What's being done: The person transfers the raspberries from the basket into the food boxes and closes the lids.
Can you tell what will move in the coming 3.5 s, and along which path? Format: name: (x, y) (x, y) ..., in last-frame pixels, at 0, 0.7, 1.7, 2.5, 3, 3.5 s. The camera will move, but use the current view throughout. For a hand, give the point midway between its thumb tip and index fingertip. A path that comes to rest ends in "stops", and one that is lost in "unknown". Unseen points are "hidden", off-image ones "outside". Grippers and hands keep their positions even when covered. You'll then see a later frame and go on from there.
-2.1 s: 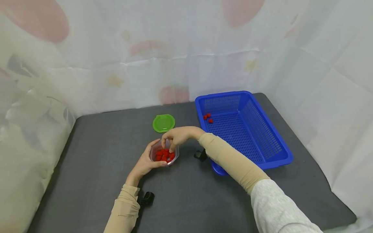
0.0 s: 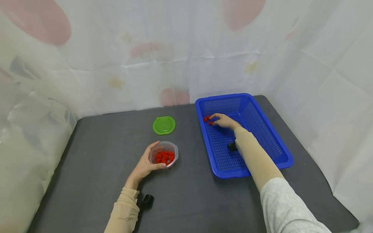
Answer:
red raspberry: (210, 124) (210, 124) (211, 124) (210, 117) (205, 109) (189, 111)
right hand: (208, 122) (208, 123) (207, 124) (207, 116) (201, 109) (185, 111)

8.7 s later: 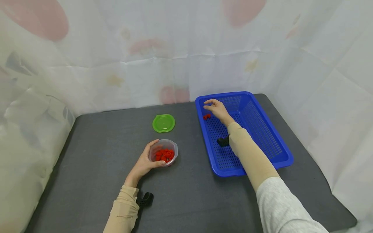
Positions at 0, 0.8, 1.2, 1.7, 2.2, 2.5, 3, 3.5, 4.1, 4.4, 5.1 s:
red raspberry: (205, 117) (205, 117) (205, 117) (205, 117) (206, 119) (207, 119) (206, 120) (208, 117) (208, 110) (205, 107) (186, 109)
right hand: (200, 105) (201, 115) (202, 117) (201, 118) (202, 119) (203, 119) (203, 120) (205, 118) (205, 110) (201, 108) (183, 108)

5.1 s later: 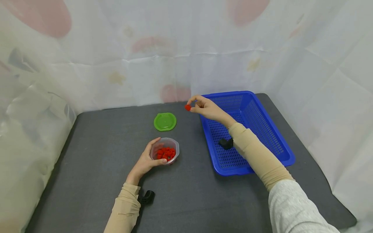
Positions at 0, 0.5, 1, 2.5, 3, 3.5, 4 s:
red raspberry: (188, 107) (175, 112) (162, 120) (168, 152) (169, 154) hidden hidden
right hand: (185, 107) (171, 112) (159, 120) (164, 152) (164, 153) (162, 152) (165, 136)

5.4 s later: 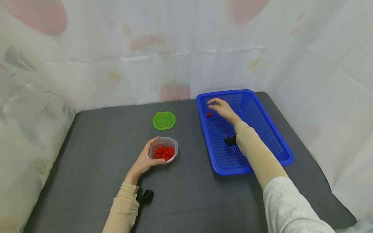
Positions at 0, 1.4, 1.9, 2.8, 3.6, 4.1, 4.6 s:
red raspberry: (209, 115) (209, 115) (209, 116) (209, 118) (209, 112) (206, 108) (196, 106)
right hand: (204, 105) (207, 117) (206, 117) (206, 117) (206, 112) (203, 107) (193, 105)

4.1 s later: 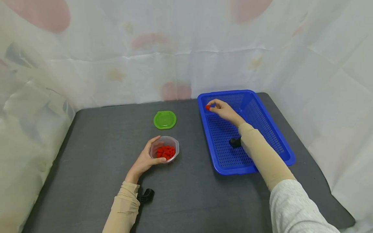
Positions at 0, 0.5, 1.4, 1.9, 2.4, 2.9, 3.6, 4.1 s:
red raspberry: (207, 107) (198, 105) (168, 116) (160, 136) (160, 144) (161, 147) hidden hidden
right hand: (204, 107) (195, 105) (164, 115) (156, 135) (155, 143) (156, 147) (156, 145) (164, 127)

